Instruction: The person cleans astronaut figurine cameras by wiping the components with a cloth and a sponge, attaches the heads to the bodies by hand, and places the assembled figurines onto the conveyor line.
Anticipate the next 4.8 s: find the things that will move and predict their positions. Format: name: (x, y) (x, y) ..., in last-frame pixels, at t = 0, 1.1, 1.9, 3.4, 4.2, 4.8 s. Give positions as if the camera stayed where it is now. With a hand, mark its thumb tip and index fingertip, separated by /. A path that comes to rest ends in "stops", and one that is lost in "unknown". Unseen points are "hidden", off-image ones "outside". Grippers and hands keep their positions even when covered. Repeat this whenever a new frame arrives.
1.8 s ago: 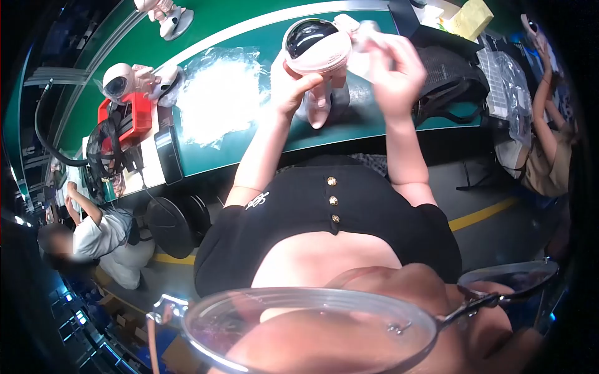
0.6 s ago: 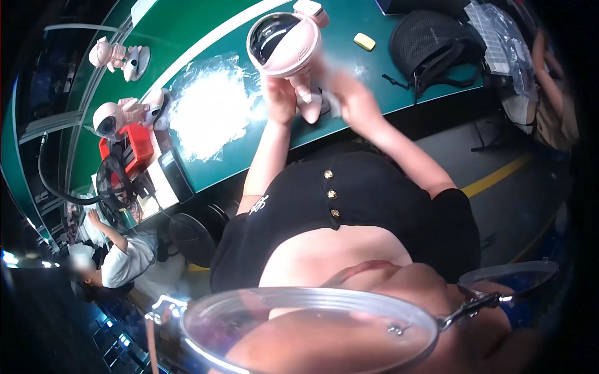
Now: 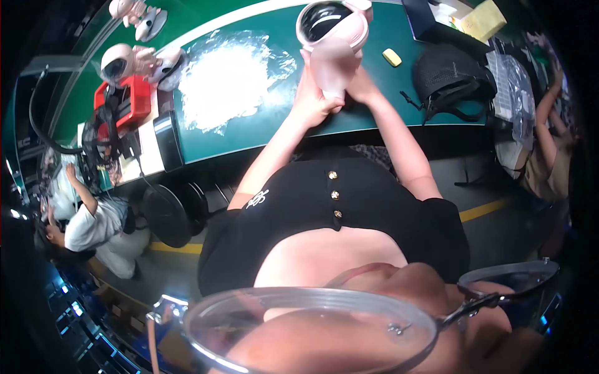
pink astronaut figurine: (333, 49) (333, 54) (337, 57) (314, 57) (353, 61) (322, 75)
pink astronaut figurine: (138, 16) (138, 16) (262, 33) (252, 16) stops
white cloth: hidden (288, 69) (288, 69) (312, 110) (291, 106) (293, 106)
left hand: (349, 106)/(299, 48) (300, 44)/(278, 24) (271, 34)/(258, 17) (309, 140)/(312, 113) (296, 117)/(294, 112) (297, 117)/(296, 110)
right hand: (333, 71)/(327, 64) (326, 107)/(340, 71) (326, 106)/(340, 71) (314, 77)/(372, 15) (408, 16)/outside (361, 84)/(339, 21)

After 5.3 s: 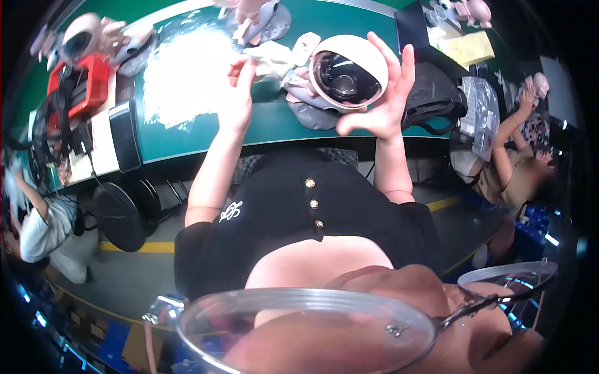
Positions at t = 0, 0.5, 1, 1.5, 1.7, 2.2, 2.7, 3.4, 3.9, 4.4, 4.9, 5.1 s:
pink astronaut figurine: (335, 82) (317, 81) (297, 92) (324, 81) (342, 77) (325, 91) (371, 47) outside outside outside stops
pink astronaut figurine: (468, 13) (468, 13) (468, 13) (468, 13) (468, 13) (468, 13) (468, 13) (468, 13) (468, 13) outside outside (409, 22)
white cloth: (267, 59) (331, 45) (342, 75) (281, 56) (282, 56) (319, 22) (271, 39) (307, 59) (315, 69) (286, 64) (279, 61) (282, 68)
left hand: (248, 65)/(251, 59) (314, 28)/(317, 24) (301, 34)/(305, 33) (283, 42)/(287, 43) (277, 61)/(280, 60) (302, 33)/(313, 32) (257, 43)/(267, 43) (317, 88)/(313, 63) (302, 85)/(313, 66) (272, 64)/(276, 58) (267, 58)/(266, 47) (287, 65)/(278, 41)
right hand: (339, 130)/(407, 44) (354, 101)/(365, 89) (355, 105)/(366, 90) (350, 99)/(363, 87) (338, 130)/(409, 53) (319, 100)/(375, 47) (415, 24)/(407, 18) outside outside outside outside (386, 15)/outside

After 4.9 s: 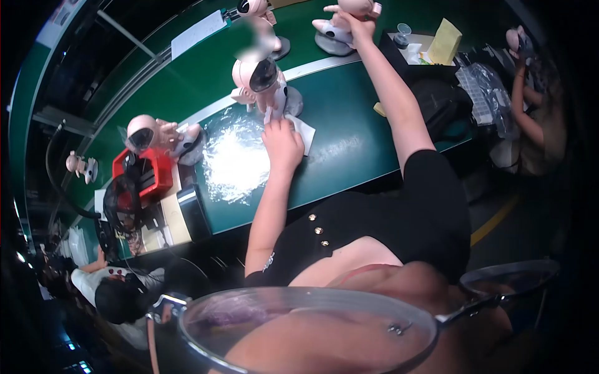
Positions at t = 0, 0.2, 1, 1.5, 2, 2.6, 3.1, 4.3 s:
pink astronaut figurine: (346, 22) (347, 65) (347, 134) (364, 129) (367, 121) (354, 126) (359, 108) (379, 130)
clear plastic film: hidden (338, 24) (306, 105) (250, 167) hidden hidden hidden hidden
left hand: (292, 133)/(288, 125) (305, 134)/(290, 118) (280, 111)/(296, 90) (258, 173)/(234, 162) (383, 174)/(344, 121) (356, 156)/(325, 99) (361, 136)/(304, 97) (365, 135)/(354, 109)
right hand: (341, 11)/(355, 8) (359, 62)/(349, 48) (353, 137)/(369, 93) (404, 96)/(382, 84) (399, 109)/(390, 76) (371, 121)/(371, 102) (361, 140)/(363, 76) (365, 140)/(418, 88)

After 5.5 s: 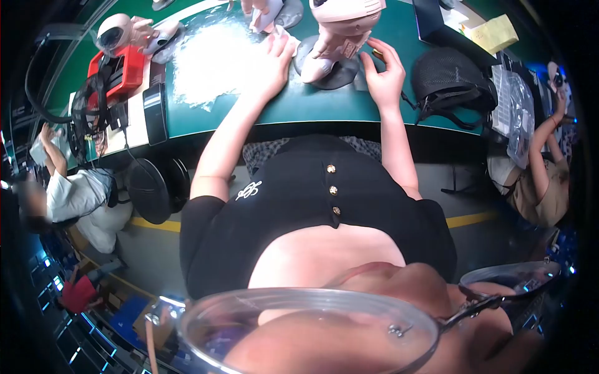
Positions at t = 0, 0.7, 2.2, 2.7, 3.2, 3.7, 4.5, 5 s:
pink astronaut figurine: (337, 39) (337, 39) (337, 40) (337, 41) (336, 34) (336, 36) outside outside
white cloth: (284, 42) (308, 94) (339, 69) (322, 91) (308, 67) (304, 78) (219, 75) (210, 78)
left hand: (285, 57)/(290, 43) (302, 104)/(312, 91) (314, 82)/(308, 58) (312, 80)/(306, 60) (331, 76)/(320, 41) (318, 100)/(309, 55) (212, 81)/(209, 65) (239, 40)/(194, 9)
right hand: (364, 53)/(369, 41) (336, 100)/(337, 94) (311, 93)/(339, 53) (334, 94)/(328, 88) (348, 79)/(351, 65) (330, 92)/(366, 43) outside outside

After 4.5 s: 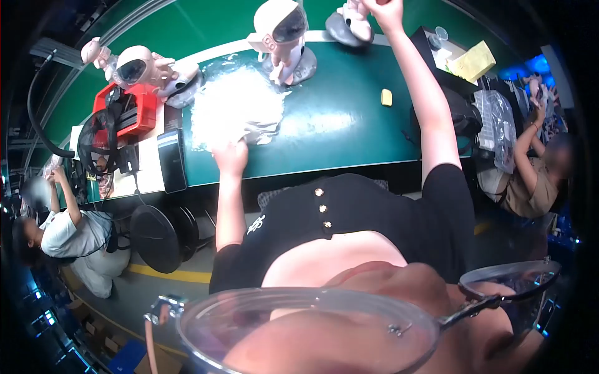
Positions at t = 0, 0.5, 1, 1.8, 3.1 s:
pink astronaut figurine: (354, 21) outside (352, 16) stops
pink astronaut figurine: (284, 41) (284, 41) (285, 41) (355, 88) (370, 102)
clear plastic film: (292, 22) (292, 22) (285, 21) (339, 65) (276, 91)
left hand: (240, 131)/(238, 114) (273, 93)/(229, 55) (254, 40)/(263, 34) (338, 20)/(367, 32) (261, 95)/(240, 59)
right hand: outside outside (294, 53)/(288, 13) (378, 120)/(390, 105) (362, 105)/(402, 72)

